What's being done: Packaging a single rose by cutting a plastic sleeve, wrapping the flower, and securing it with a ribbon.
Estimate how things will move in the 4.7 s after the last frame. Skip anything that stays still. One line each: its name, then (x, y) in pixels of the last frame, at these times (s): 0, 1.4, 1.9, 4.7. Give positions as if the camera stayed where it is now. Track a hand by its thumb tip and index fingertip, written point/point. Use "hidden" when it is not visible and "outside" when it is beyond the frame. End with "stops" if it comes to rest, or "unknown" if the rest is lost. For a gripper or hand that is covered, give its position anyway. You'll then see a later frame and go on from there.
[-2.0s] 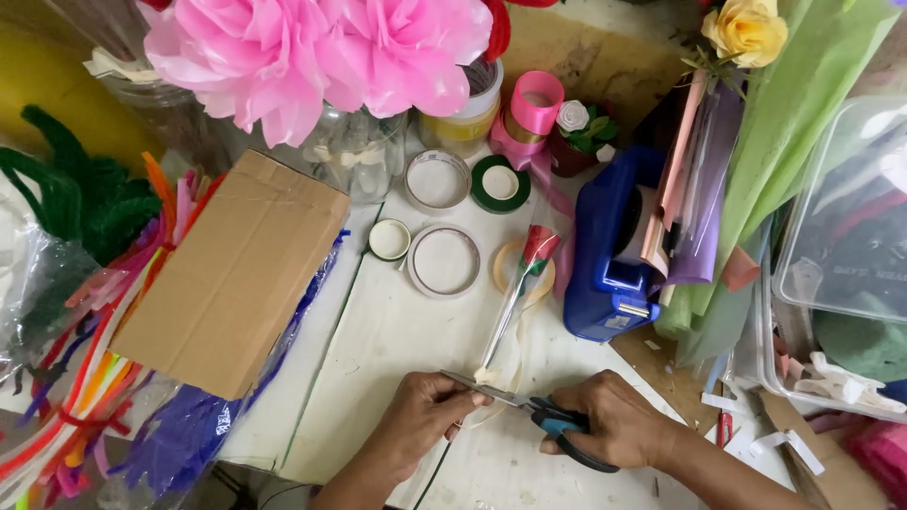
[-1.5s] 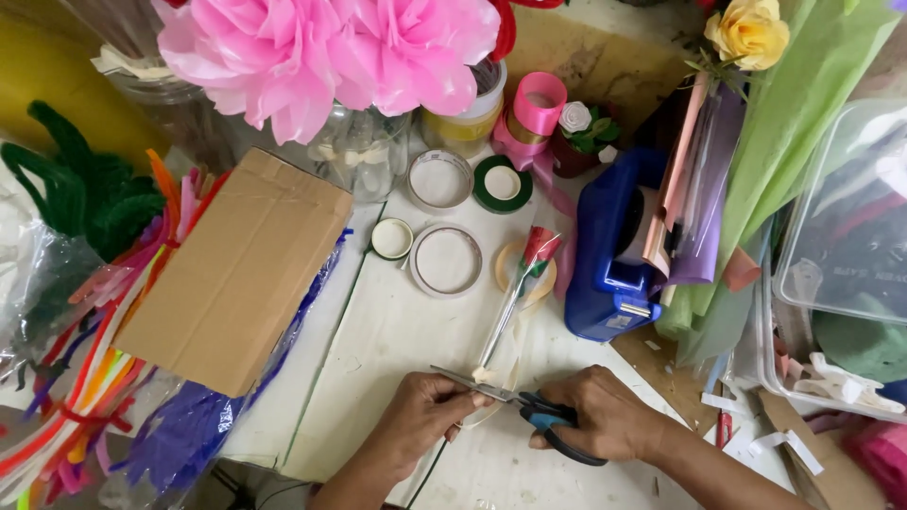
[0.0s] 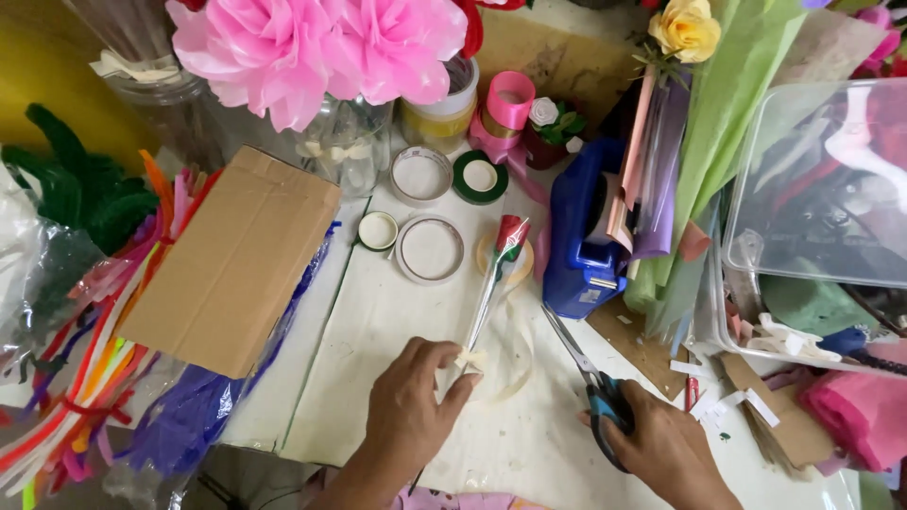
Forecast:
teal-handled scissors: (592, 380) (569, 354) stops
single red rose in clear sleeve: (493, 280) (597, 317) (636, 322) hidden
left hand: (475, 377)/(457, 355) (500, 416)/(501, 401) (513, 417)/(523, 401) outside
right hand: (600, 418)/(626, 419) (711, 280)/(613, 236) (782, 287)/(648, 283) (597, 342)/(570, 339)

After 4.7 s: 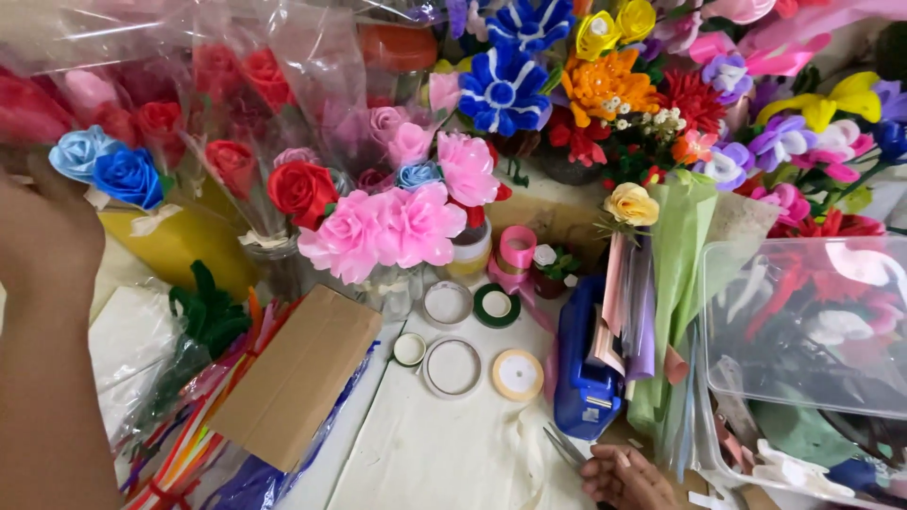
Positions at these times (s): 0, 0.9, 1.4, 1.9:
left hand: (41, 149)/(56, 159) (105, 199)/(84, 192) (100, 217)/(85, 219) (130, 213)/(137, 205)

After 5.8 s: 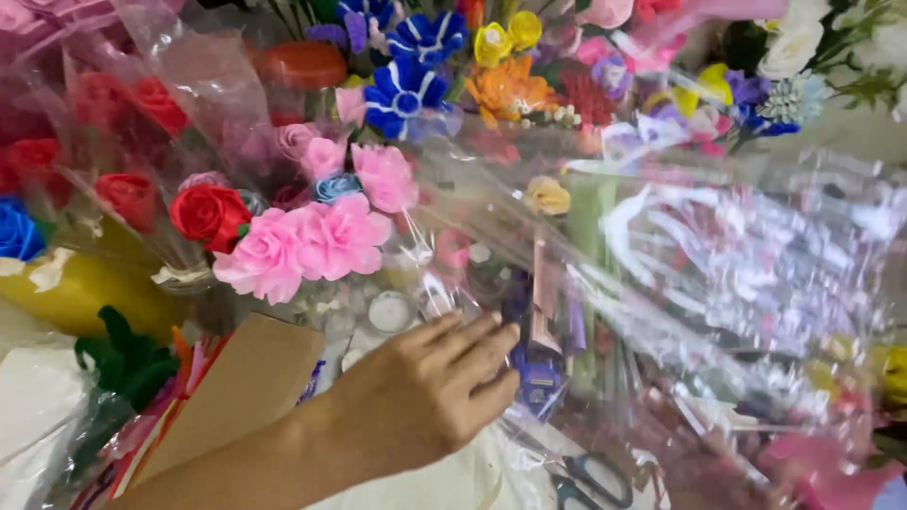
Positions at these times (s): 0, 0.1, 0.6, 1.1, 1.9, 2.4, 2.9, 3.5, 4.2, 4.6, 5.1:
clear plastic sheet: (652, 290) (668, 339) (637, 366) (612, 395) (530, 376) (542, 403) (552, 403) (567, 400) (573, 378) (580, 386) (554, 341)
left hand: (492, 380)/(503, 375) (492, 421)/(498, 417) (507, 479)/(517, 430) (441, 351)/(449, 318) (393, 368)/(394, 353) (421, 397)/(430, 351) (428, 418)/(447, 362) (441, 375)/(452, 366) (435, 313)/(443, 261) (457, 272)/(470, 276) (448, 244)/(468, 242)

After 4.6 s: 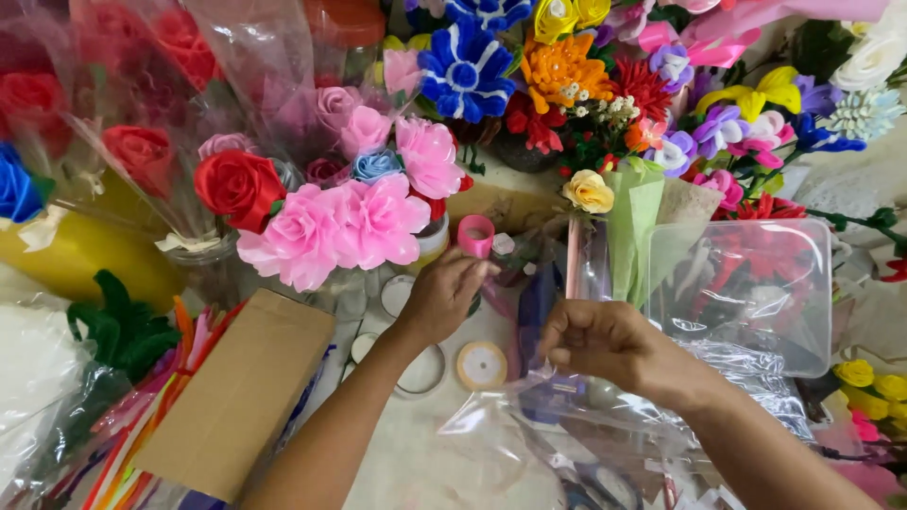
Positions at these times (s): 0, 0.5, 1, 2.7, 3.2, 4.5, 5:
clear plastic sheet: (624, 404) (607, 356) (611, 355) (627, 322) (602, 329) (619, 324) (632, 341)
left hand: (485, 262)/(497, 267) (496, 237)/(516, 236) (532, 223)/(552, 217) (422, 374)/(423, 376) (381, 413)/(396, 412) (368, 461)/(356, 433) (500, 301)/(488, 258)
right hand: (552, 353)/(543, 355) (577, 274)/(565, 259) (589, 219)/(583, 226) unknown

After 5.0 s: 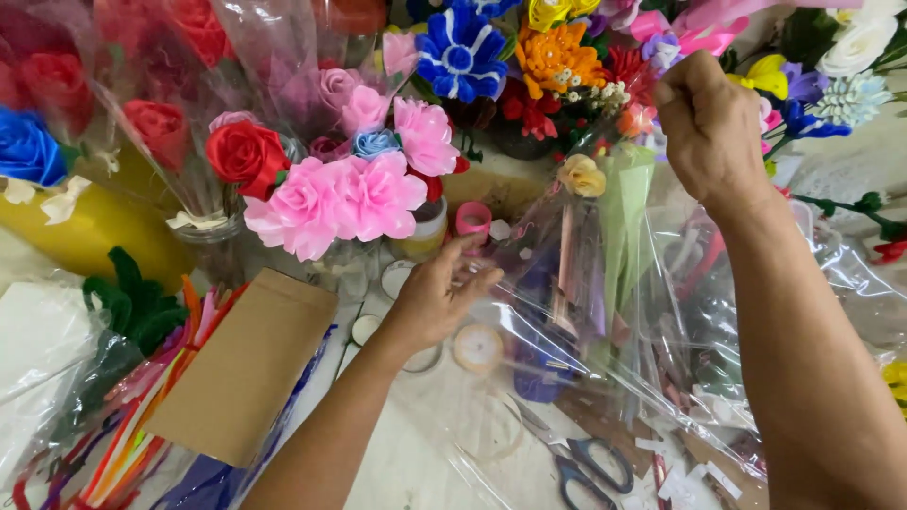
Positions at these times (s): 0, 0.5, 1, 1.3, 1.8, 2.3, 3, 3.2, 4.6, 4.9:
clear plastic sheet: (624, 319) (608, 325) (588, 334) (592, 328) (603, 342) (586, 351) (595, 341) (594, 345) (564, 310) (367, 366)
left hand: (495, 277)/(484, 240) (474, 300)/(480, 306) (419, 322)/(429, 327) (410, 330)/(420, 337) (421, 337)/(429, 345) (415, 338)/(425, 344) (410, 341)/(419, 347) (415, 342)/(426, 346) (335, 412)/(304, 435) (153, 483)/outside
right hand: (665, 86)/(677, 100) (640, 90)/(647, 102) (676, 179)/(697, 134) (829, 375)/(810, 359) (797, 395)/(792, 429) (781, 257)/(798, 228) (776, 214)/(806, 255) (801, 204)/(823, 223) (811, 420)/(802, 423) (584, 323)/(578, 341)

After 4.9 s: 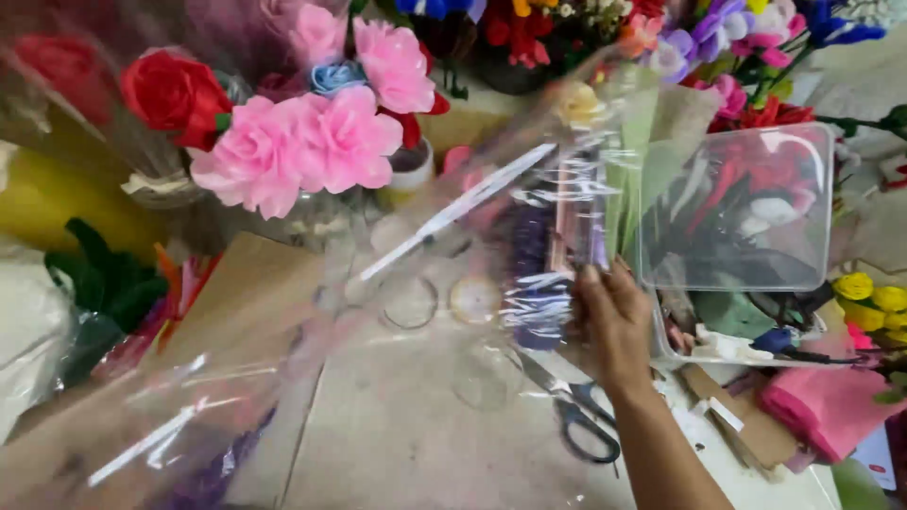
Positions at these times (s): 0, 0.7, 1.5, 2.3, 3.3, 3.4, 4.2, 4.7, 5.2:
cream ribbon spool: (475, 299) (481, 280) (487, 261) (488, 254) stops
clear plastic sheet: (361, 333) (314, 341) (309, 350) (296, 351) (317, 359) (319, 349) (311, 343) (318, 342) (321, 340)
left hand: (156, 462)/(156, 501) (127, 399)/(132, 394) (130, 405)/(141, 395) (143, 418)/(148, 405) (147, 401)/(151, 393) (148, 395)/(155, 391) (136, 398)/(141, 391) stops
right hand: (589, 275)/(584, 294) (462, 269)/(468, 277) (467, 265)/(458, 283) (372, 412)/(377, 354) (424, 355)/(445, 302) (430, 351)/(445, 304) (530, 434)/(532, 440) (531, 408)/(547, 432) (549, 435)/(536, 410)

